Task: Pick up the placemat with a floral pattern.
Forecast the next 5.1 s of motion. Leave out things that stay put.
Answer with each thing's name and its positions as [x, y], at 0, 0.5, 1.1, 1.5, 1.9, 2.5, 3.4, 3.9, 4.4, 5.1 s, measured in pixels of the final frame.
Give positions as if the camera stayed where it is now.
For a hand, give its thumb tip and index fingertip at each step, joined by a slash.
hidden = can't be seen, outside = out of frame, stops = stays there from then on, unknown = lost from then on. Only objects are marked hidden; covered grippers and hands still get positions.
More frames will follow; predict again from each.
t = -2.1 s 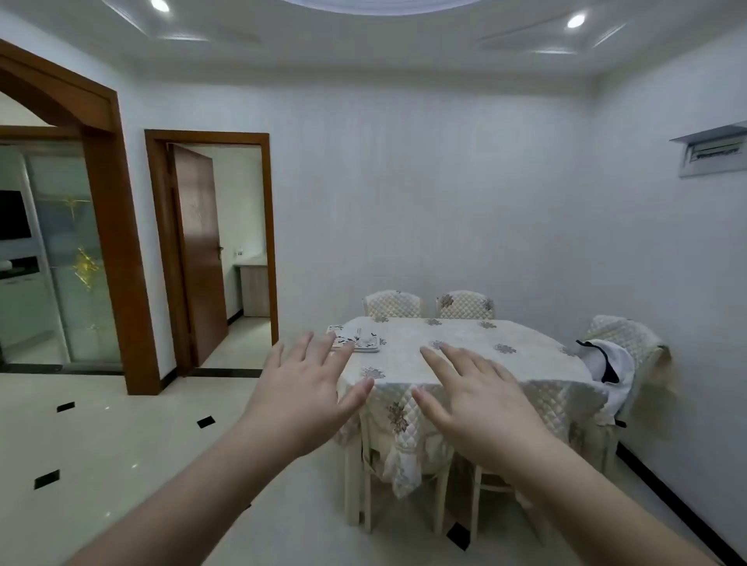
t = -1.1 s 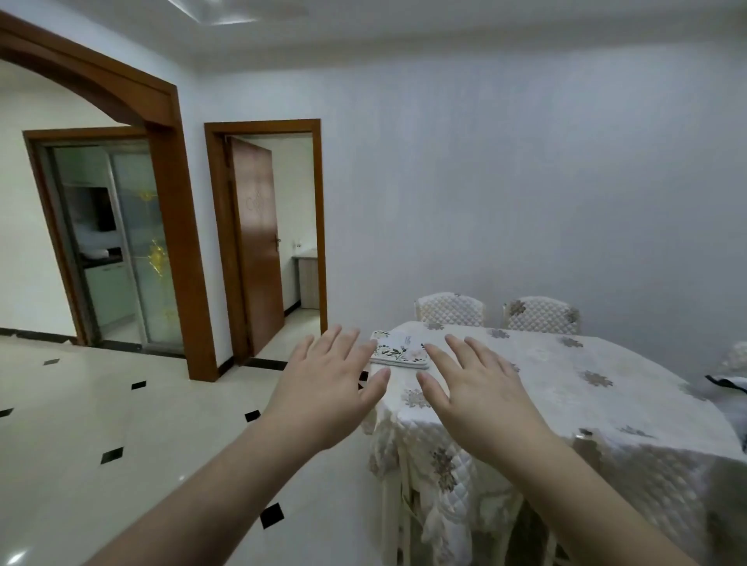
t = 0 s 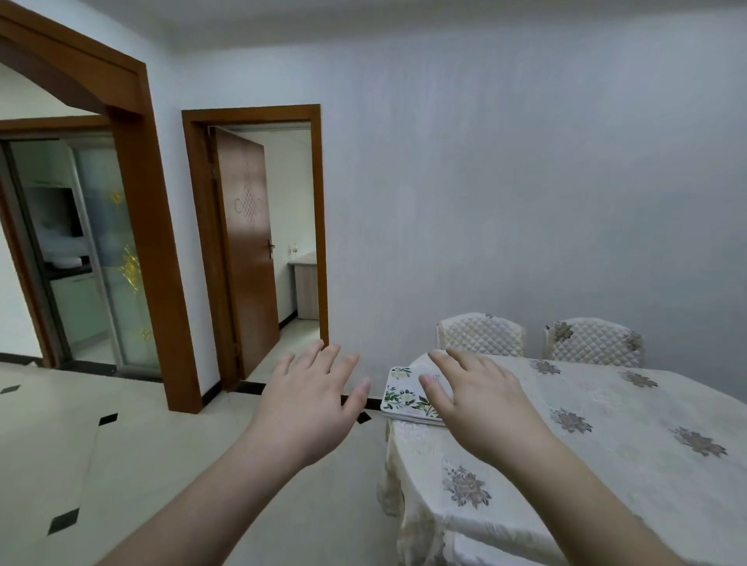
left hand: [366, 374]/[359, 342] [372, 326]/[367, 304] [317, 289]/[316, 272] [348, 284]/[348, 267] [375, 284]/[378, 271] [391, 297]/[400, 286] [426, 354]/[441, 351] [418, 378]/[437, 380] [416, 378]/[431, 379] [418, 371]/[432, 366]
right hand: [424, 371]/[427, 345] [401, 324]/[405, 307] [334, 287]/[342, 275] [366, 292]/[376, 282] [391, 294]/[402, 281] [398, 301]/[414, 293] [431, 356]/[449, 353] [423, 381]/[441, 384] [414, 391]/[432, 403] [421, 395]/[436, 408]

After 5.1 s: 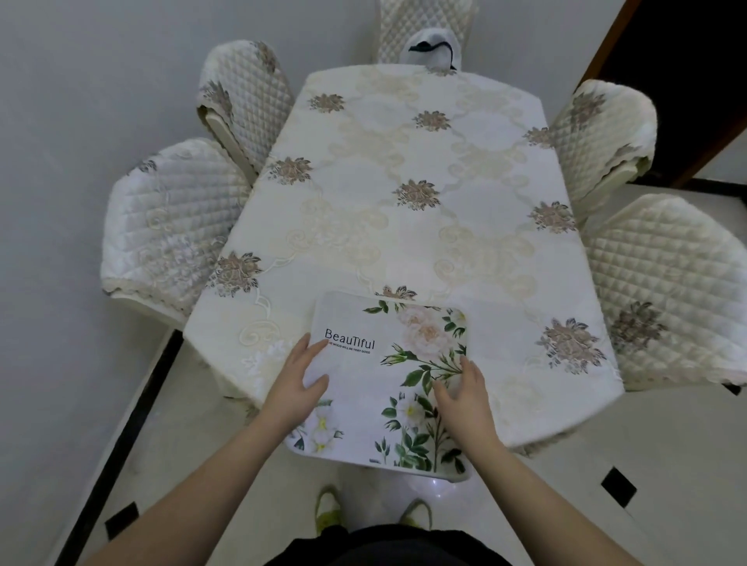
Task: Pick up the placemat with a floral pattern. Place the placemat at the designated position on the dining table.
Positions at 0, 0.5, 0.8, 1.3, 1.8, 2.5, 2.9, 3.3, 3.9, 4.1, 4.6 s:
white floral placemat with 'Beautiful' text: [384, 379] [386, 376] [402, 354] [476, 369] [659, 453] outside outside outside outside outside outside
left hand: [324, 375]/[325, 340] [313, 369]/[316, 349] [323, 337]/[327, 318] [387, 331]/[388, 314] [557, 382]/[556, 369] [673, 370]/[682, 358] [699, 313]/[705, 303] outside outside outside outside
right hand: [437, 379]/[463, 355] [457, 389]/[463, 358] [481, 377]/[492, 348] [573, 414]/[592, 386] outside outside outside outside outside outside outside

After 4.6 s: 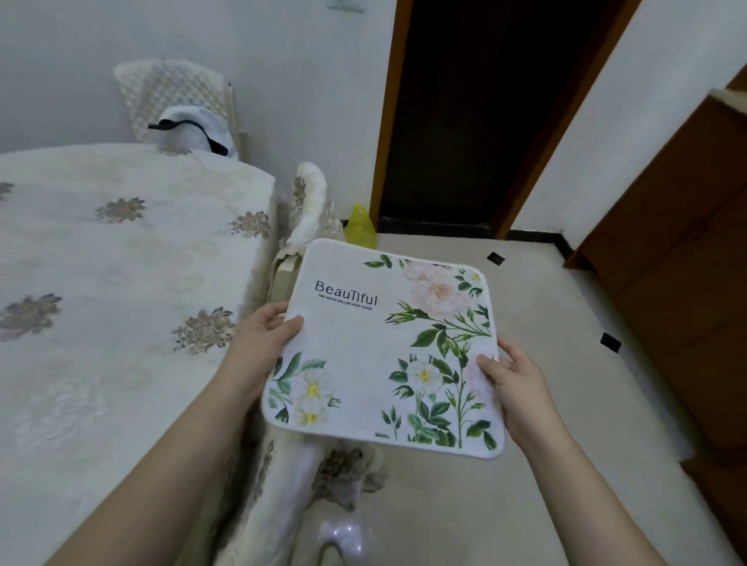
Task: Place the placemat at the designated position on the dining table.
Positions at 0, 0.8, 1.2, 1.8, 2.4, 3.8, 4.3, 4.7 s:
white floral placemat with 'Beautiful' text: [390, 344] [263, 307] [160, 380] [101, 450] [121, 447] [115, 447] stops
left hand: [302, 321]/[303, 311] [166, 355]/[158, 348] [48, 504]/[34, 502] outside [49, 557]/outside [41, 501]/[8, 505] [53, 483]/outside [23, 503]/outside
right hand: [479, 359]/[482, 338] [324, 265]/[314, 247] [214, 302]/[199, 285] [138, 360]/[127, 353] [150, 363]/[138, 363] [78, 405]/[56, 404] [71, 413]/[46, 395] [90, 394]/[69, 376]

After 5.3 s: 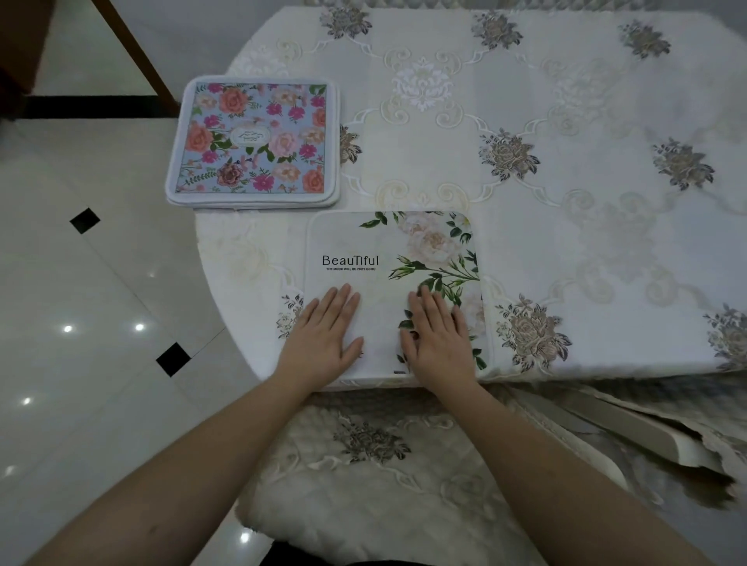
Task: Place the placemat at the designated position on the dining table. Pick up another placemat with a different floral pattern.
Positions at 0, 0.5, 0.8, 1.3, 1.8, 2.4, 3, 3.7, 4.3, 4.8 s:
left hand: [358, 336]/[351, 296] [334, 355]/[321, 304] [337, 329]/[326, 307] [319, 390]/[303, 327] [238, 536]/[228, 430] outside outside outside outside [29, 77]/[66, 63]
right hand: [406, 329]/[415, 295] [441, 326]/[455, 299] [401, 334]/[422, 306] [390, 393]/[409, 341] [316, 509]/[320, 427] outside outside [10, 204]/[17, 156] [34, 113]/[53, 80] [89, 98]/[116, 70]

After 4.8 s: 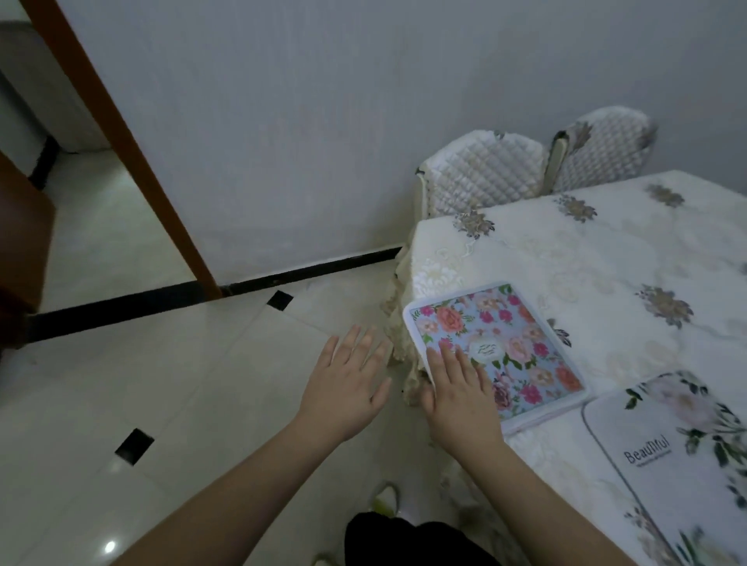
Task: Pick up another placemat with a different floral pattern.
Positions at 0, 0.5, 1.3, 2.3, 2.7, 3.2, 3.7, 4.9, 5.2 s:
blue placemat with pink roses: [495, 351] [495, 351] [495, 351] [486, 350] [488, 352] [488, 345] [464, 297] [404, 153] [440, 138]
left hand: [387, 380]/[379, 346] [462, 335]/[460, 318] [464, 326]/[484, 314] [461, 316]/[476, 303] [465, 318]/[482, 301] [466, 294]/[479, 277] [444, 246]/[451, 237] [392, 118]/[395, 113] [423, 101]/[427, 96]
right hand: [428, 378]/[433, 342] [487, 356]/[498, 332] [482, 352]/[509, 350] [508, 394]/[538, 404] [509, 397]/[542, 409] [529, 400]/[559, 411] [510, 340]/[525, 333] [446, 165]/[455, 161] [485, 158]/[494, 154]

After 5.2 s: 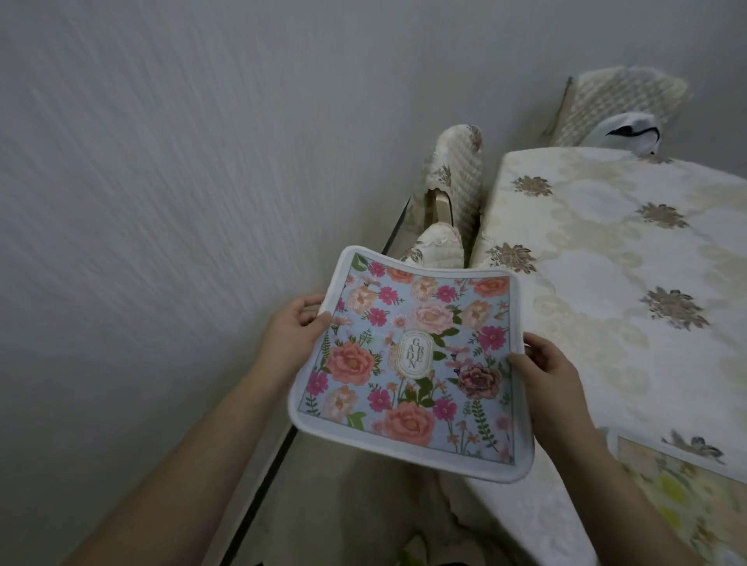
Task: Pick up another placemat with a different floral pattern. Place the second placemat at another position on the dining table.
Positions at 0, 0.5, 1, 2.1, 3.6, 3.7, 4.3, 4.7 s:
blue placemat with pink roses: [413, 355] [413, 292] [437, 268] [529, 323] [509, 354] stops
left hand: [331, 311]/[330, 300] [347, 250]/[347, 240] [399, 217]/[404, 209] [539, 268]/[547, 267] [525, 301]/[533, 300] [524, 301]/[534, 300] [558, 343]/[587, 350] [560, 319]/[590, 321]
right hand: [512, 349]/[512, 333] [499, 296]/[503, 283] [513, 311]/[520, 295] [555, 387]/[568, 392] [511, 413]/[520, 421] [512, 415]/[523, 429] [567, 353]/[596, 364] [553, 386]/[585, 415]

